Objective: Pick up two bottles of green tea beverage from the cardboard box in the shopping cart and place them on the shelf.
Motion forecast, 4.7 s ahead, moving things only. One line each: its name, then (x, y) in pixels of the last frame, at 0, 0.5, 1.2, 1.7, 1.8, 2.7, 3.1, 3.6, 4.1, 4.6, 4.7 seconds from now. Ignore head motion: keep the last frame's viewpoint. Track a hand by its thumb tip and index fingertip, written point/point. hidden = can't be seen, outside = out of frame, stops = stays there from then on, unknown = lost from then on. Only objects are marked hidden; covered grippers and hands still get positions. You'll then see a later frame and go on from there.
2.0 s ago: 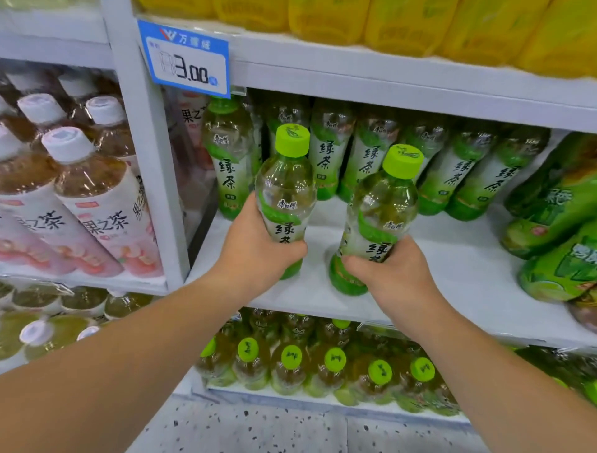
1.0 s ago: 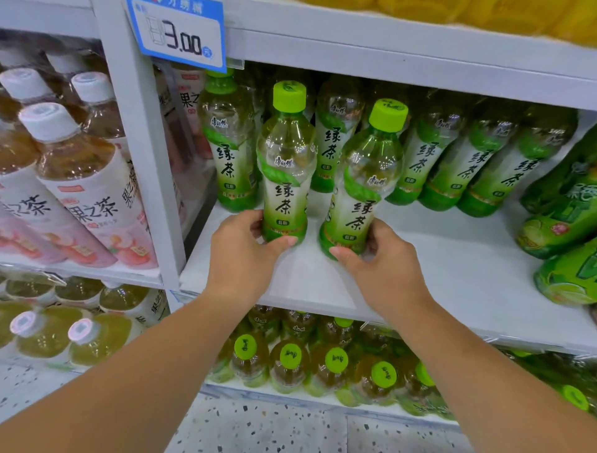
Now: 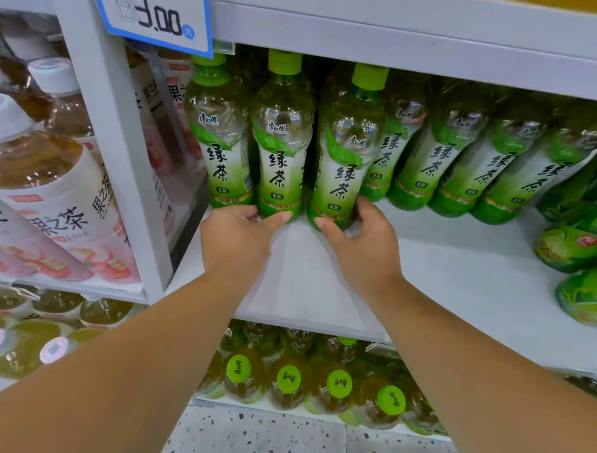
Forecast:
green tea bottle: (281, 142) (281, 142) (288, 164) stops
green tea bottle: (347, 151) (342, 150) (357, 166) stops
left hand: (289, 209)/(269, 217) (281, 211)/(262, 233) (261, 224)/(264, 246) outside unknown
right hand: (319, 217)/(337, 195) (315, 214)/(336, 193) (357, 252)/(358, 251) unknown

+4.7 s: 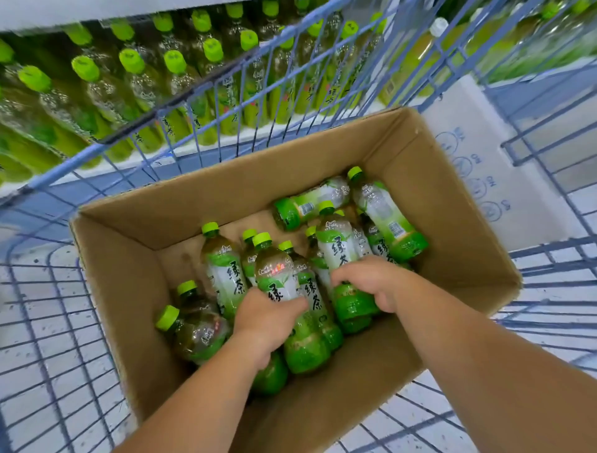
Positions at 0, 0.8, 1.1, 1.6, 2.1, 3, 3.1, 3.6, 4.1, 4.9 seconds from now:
green tea bottle: (288, 302) (15, 382) hidden hidden hidden outside outside outside outside outside
green tea bottle: (342, 259) (227, 309) hidden hidden hidden outside outside outside outside outside
left hand: (305, 298)/(286, 303) (85, 397)/(105, 351) unknown
right hand: (330, 288)/(346, 273) (182, 358)/(238, 310) outside unknown

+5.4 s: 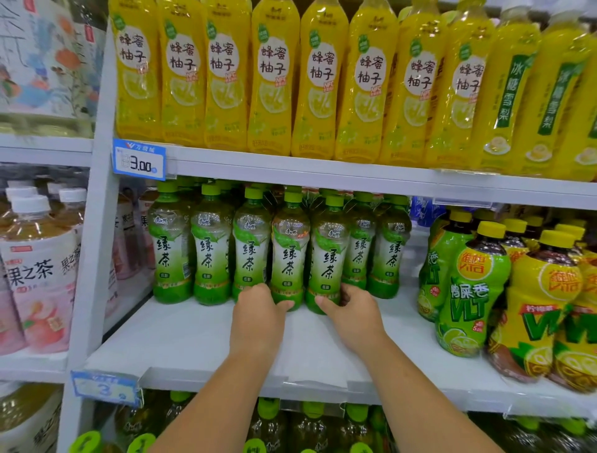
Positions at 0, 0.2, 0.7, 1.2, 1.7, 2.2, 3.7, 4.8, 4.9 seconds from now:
left hand: (291, 298)/(273, 310) (291, 298)/(270, 310) (285, 288)/(274, 282) (288, 286)/(275, 289) (308, 299)/(304, 321) unknown
right hand: (317, 297)/(323, 286) (317, 296)/(322, 288) (327, 291)/(331, 296) (338, 292)/(339, 298) (420, 327)/(409, 344) unknown

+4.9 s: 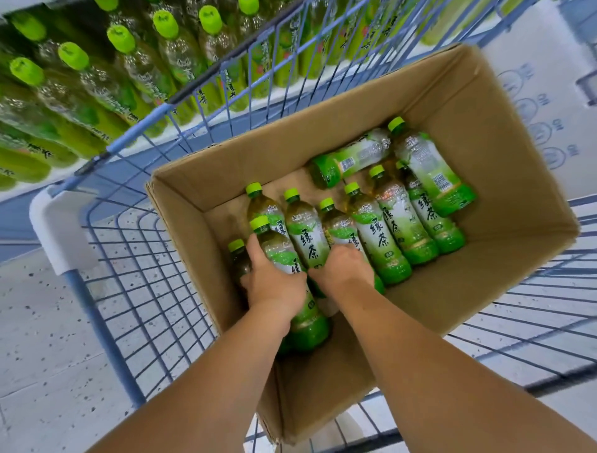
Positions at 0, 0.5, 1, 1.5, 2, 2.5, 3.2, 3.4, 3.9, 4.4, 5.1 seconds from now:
green tea bottle: (287, 282) (273, 270) (262, 265) (182, 241) outside outside outside outside outside outside outside
green tea bottle: (308, 237) (300, 232) (326, 250) (286, 235) outside outside outside outside outside outside outside
left hand: (302, 272)/(252, 230) (292, 260)/(267, 238) (293, 240)/(285, 222) (225, 253)/(215, 189) outside outside outside outside outside outside outside
right hand: (309, 269)/(333, 257) (294, 257)/(311, 251) (310, 277)/(333, 254) (270, 237)/(296, 231) outside/(100, 162) outside outside outside outside outside outside

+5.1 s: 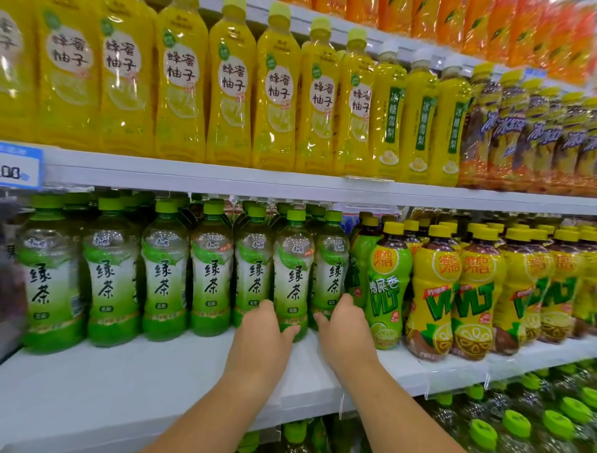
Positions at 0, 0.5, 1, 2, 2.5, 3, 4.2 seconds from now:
left hand: (299, 319)/(277, 317) (298, 308)/(281, 310) (297, 306)/(281, 312) (294, 301)/(285, 303) (289, 330)/(281, 344) (332, 278)/(312, 333) unknown
right hand: (319, 311)/(335, 306) (320, 305)/(334, 306) (319, 304)/(336, 304) (323, 306)/(334, 302) (347, 326)/(347, 326) outside unknown

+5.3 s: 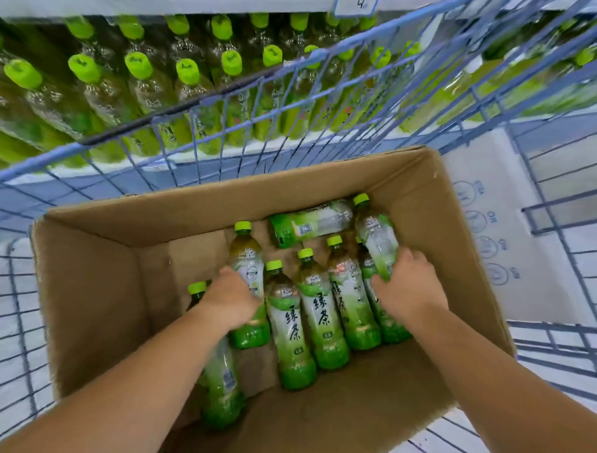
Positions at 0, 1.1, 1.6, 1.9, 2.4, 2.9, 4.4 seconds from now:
green tea bottle: (247, 285) (255, 288) (219, 310) (121, 367) hidden hidden outside
green tea bottle: (380, 245) (354, 280) (309, 311) (248, 341) hidden hidden outside
left hand: (256, 299)/(231, 284) (270, 306)/(259, 307) (240, 329)/(205, 310) (136, 397)/(128, 356) unknown
right hand: (374, 275)/(397, 262) (346, 294)/(351, 281) (294, 315)/(320, 311) (200, 357)/(236, 325) unknown

